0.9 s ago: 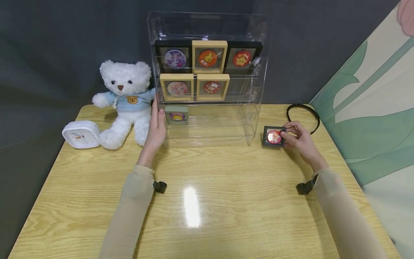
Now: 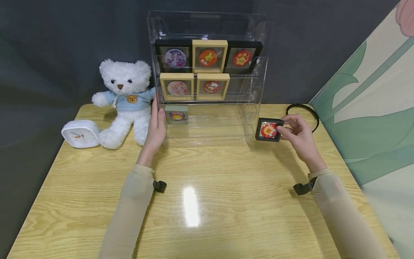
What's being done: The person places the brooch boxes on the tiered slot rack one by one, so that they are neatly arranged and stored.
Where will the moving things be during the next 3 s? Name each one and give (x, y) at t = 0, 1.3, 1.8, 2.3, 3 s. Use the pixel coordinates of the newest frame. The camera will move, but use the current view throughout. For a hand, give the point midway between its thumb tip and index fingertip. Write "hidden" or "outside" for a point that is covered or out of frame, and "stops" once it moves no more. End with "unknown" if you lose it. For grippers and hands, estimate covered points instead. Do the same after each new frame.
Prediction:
black brooch box with red badge: (269, 130) (228, 107) (211, 106) (203, 110) (202, 114)
right hand: (284, 124) (241, 103) (223, 103) (215, 108) (213, 112)

